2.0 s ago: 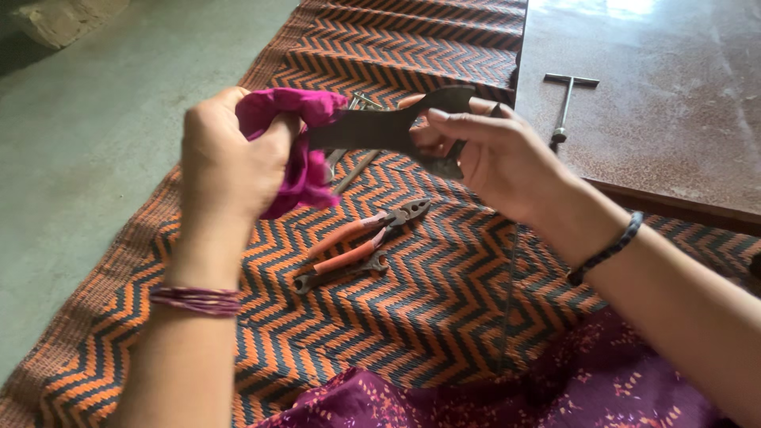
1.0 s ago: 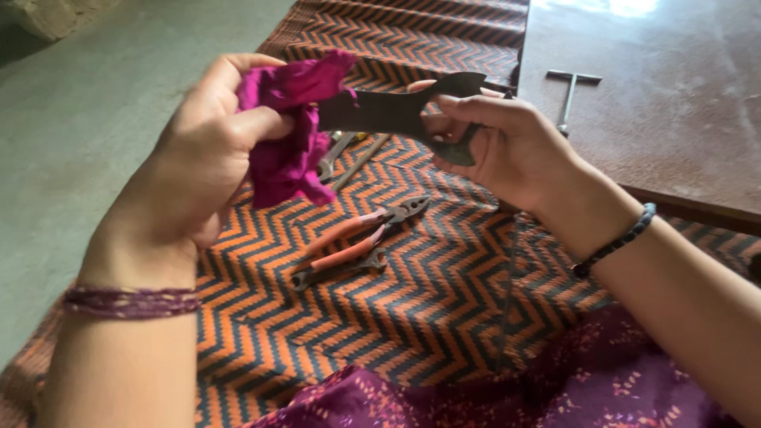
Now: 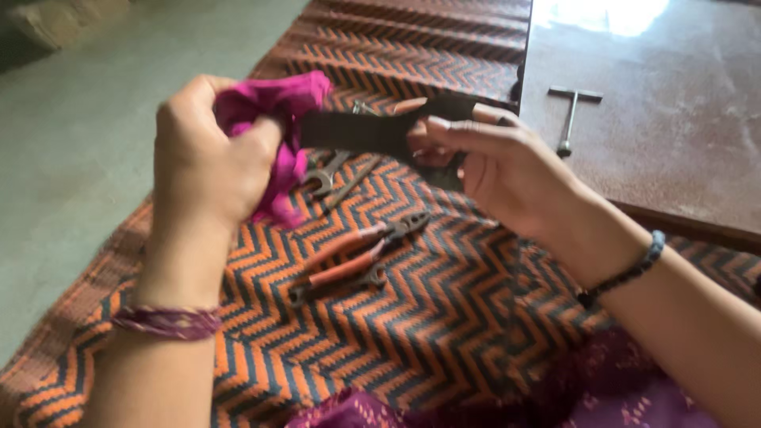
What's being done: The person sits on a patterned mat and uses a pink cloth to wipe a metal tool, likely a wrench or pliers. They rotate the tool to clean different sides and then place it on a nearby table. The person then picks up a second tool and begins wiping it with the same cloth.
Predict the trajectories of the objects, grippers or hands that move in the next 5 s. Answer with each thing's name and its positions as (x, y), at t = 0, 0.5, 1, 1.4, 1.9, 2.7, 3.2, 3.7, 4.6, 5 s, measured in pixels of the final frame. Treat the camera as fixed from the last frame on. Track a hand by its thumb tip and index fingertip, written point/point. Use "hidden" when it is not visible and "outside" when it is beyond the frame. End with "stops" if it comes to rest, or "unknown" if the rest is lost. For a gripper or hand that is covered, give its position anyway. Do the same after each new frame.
pink cloth: (283, 131) (281, 128) (278, 149) (280, 134) (417, 113) (416, 118) (364, 122) (416, 119) (354, 125) (342, 130)
flat metal multi-size wrench: (351, 132) (351, 126) (359, 134) (357, 126) (383, 158) (381, 169) (395, 154) (370, 159) (376, 152) (365, 153)
left hand: (282, 108)/(264, 100) (282, 100)/(278, 96) (295, 124)/(288, 96) (267, 118)/(270, 84) (402, 133)/(388, 87) (425, 163)/(390, 110) (396, 154)/(378, 118) (424, 162)/(389, 106) (340, 130)/(350, 107) (328, 135)/(338, 106)
right hand: (443, 126)/(428, 129) (456, 115)/(435, 126) (464, 109)/(419, 96) (468, 100)/(419, 94) (437, 118)/(406, 127) (439, 133)/(403, 138) (421, 126)/(377, 148) (449, 129)/(423, 139) (449, 120)/(410, 131) (449, 125)/(415, 139)

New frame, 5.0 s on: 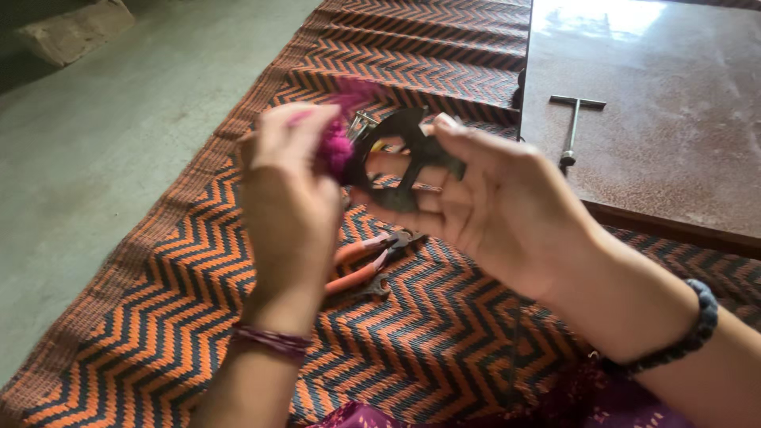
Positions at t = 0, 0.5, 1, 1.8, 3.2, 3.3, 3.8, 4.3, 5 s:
pink cloth: (335, 140) (334, 135) (386, 118) (339, 128) (398, 116) (356, 124) (358, 204) (371, 232) (283, 190)
flat metal multi-size wrench: (360, 164) (366, 168) (375, 162) (372, 168) (374, 172) (379, 160) (362, 175) (401, 173) (370, 158)
left hand: (321, 146)/(330, 115) (347, 163)/(329, 124) (401, 171)/(391, 119) (370, 144)/(353, 129) (414, 168)/(412, 113) (366, 164)/(375, 118) (323, 148)/(329, 168) (342, 140)/(346, 182) (229, 112)/(246, 185)
right hand: (447, 134)/(412, 148) (453, 148)/(411, 161) (434, 129)/(399, 147) (449, 134)/(409, 153) (438, 106)/(406, 139) (454, 131)/(412, 144) (465, 88)/(420, 120) (542, 32)/(485, 59) (493, 83)/(466, 95)

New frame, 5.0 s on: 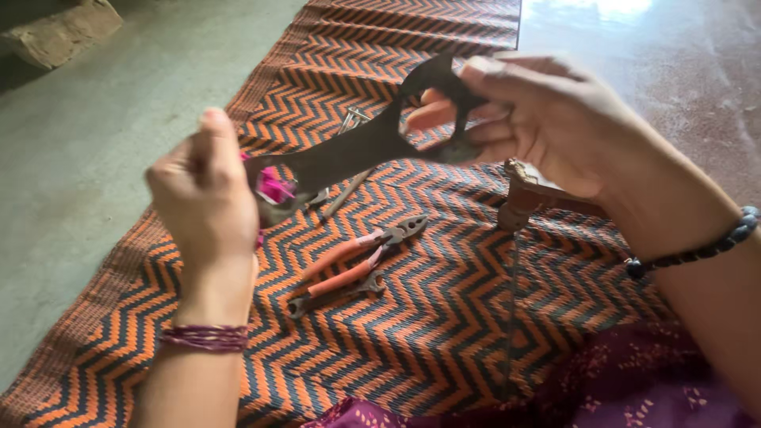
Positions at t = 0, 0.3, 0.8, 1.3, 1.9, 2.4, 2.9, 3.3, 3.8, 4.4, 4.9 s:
pink cloth: (271, 187) (192, 149) (309, 104) (271, 105) (391, 98) (340, 134) (309, 161) (307, 158) (283, 149) (315, 171) (254, 143)
flat metal multi-size wrench: (357, 152) (342, 214) (348, 157) (348, 162) (378, 149) (375, 147) (362, 153) (369, 156) (332, 163) (375, 142) (289, 164)
left hand: (214, 109)/(234, 183) (212, 100)/(197, 159) (321, 140)/(314, 98) (316, 140)/(293, 100) (400, 175)/(376, 121) (333, 170)/(334, 143) (312, 171)/(298, 153) (304, 178)/(297, 171) (257, 138)/(276, 128) (300, 160)/(300, 155) (207, 103)/(261, 125)
right hand: (477, 74)/(452, 87) (405, 193)/(374, 203) (417, 141)/(386, 146) (412, 145)/(375, 158) (423, 110)/(392, 133) (433, 101)/(402, 129) (424, 115)/(377, 124) (429, 118)/(401, 136) (385, 190)/(358, 151) (452, 87)/(411, 113) (365, 245)/(336, 175)

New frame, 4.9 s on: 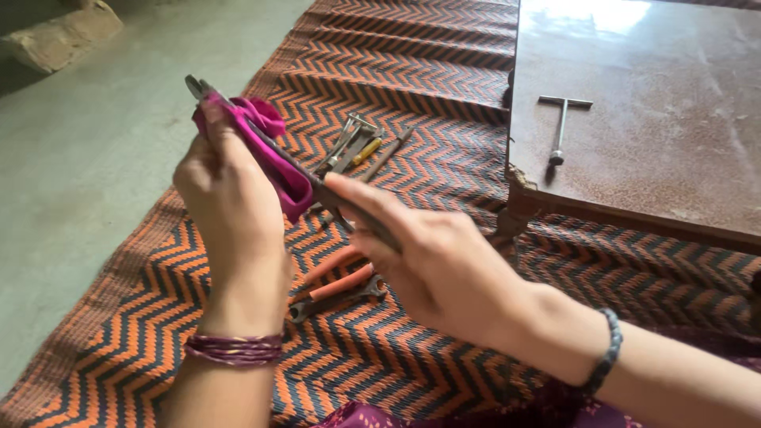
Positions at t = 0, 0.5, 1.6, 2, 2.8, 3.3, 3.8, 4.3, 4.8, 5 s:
pink cloth: (262, 149) (265, 148) (278, 139) (330, 175) (347, 201) (270, 166) (325, 194) (274, 165) (321, 181) (326, 197)
flat metal multi-size wrench: (297, 170) (318, 181) (325, 180) (362, 146) (375, 154) (318, 182) (368, 144) (321, 179) (389, 121) (372, 145)
left hand: (216, 108)/(269, 130) (218, 108)/(254, 137) (199, 106)/(264, 121) (292, 118)/(297, 176) (317, 135)/(313, 161) (205, 117)/(255, 122) (305, 119)/(301, 154) (192, 105)/(256, 126) (304, 121)/(287, 159) (285, 112)/(291, 170)
right hand: (373, 251)/(345, 182) (379, 218)/(359, 188) (374, 220)/(345, 155) (418, 116)/(386, 110) (461, 83)/(409, 109) (407, 225)/(330, 220) (424, 139)/(398, 104) (409, 240)/(337, 221) (476, 103)/(427, 70) (421, 184)/(391, 102)

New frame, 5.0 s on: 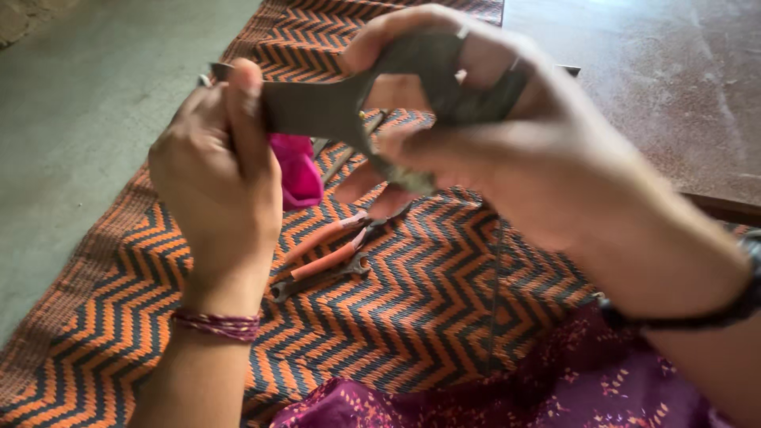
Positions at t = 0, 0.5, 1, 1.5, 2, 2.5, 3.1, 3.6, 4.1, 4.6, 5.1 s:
pink cloth: (295, 166) (254, 131) (293, 153) (266, 140) (283, 144) (281, 155) (317, 173) (508, 185) (483, 165) (339, 118) (234, 145)
flat metal multi-size wrench: (339, 107) (295, 145) (350, 100) (268, 160) (343, 95) (517, 54) (537, 70) (533, 71) (544, 88) stops
left hand: (244, 71)/(259, 140) (161, 62)/(233, 85) (269, 90)/(253, 137) (177, 106)/(251, 128) (230, 85)/(252, 98) (239, 109)/(279, 139) (289, 131)/(320, 154) (488, 209)/(506, 171) (488, 207)/(487, 147) (344, 153)/(333, 91) (252, 180)/(236, 134)
right hand: (387, 143)/(353, 55) (366, 203)/(303, 179) (434, 76)/(386, 49) (358, 225)/(301, 176) (409, 104)/(384, 51) (510, 39)/(504, 21) (472, 124)/(502, 66) (464, 127)/(496, 75) (473, 108)/(500, 59) (386, 174)/(379, 103) (328, 173)/(325, 97)

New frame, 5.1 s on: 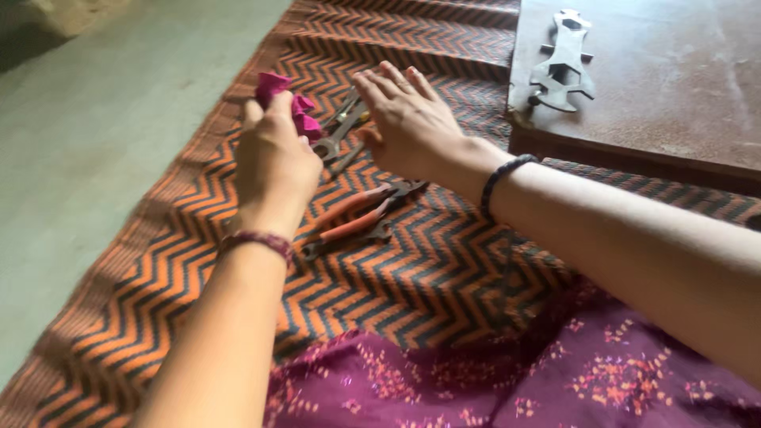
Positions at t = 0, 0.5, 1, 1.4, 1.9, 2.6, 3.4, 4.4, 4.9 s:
pink cloth: (289, 107) (265, 114) (267, 103) (216, 92) (274, 115) (287, 121) (283, 132) (309, 113) (333, 119)
orange-handled pliers: (363, 208) (363, 208) (363, 208) (363, 208) (363, 208) (363, 208) (363, 208) (365, 174) (368, 145)
left hand: (302, 136)/(291, 98) (274, 149)/(262, 129) (291, 155)/(272, 121) (248, 141)/(233, 110) (294, 159)/(285, 128) (306, 167)/(295, 131) (296, 157)/(289, 149) (319, 150)/(314, 139) (338, 137)/(324, 114)
right hand: (362, 135)/(361, 70) (400, 137)/(402, 75) (408, 109)/(417, 47) (384, 95)/(394, 22) (354, 129)/(357, 67) (345, 148)/(353, 95) (380, 191)/(350, 158) (381, 173)/(371, 154) (385, 121)/(389, 123)

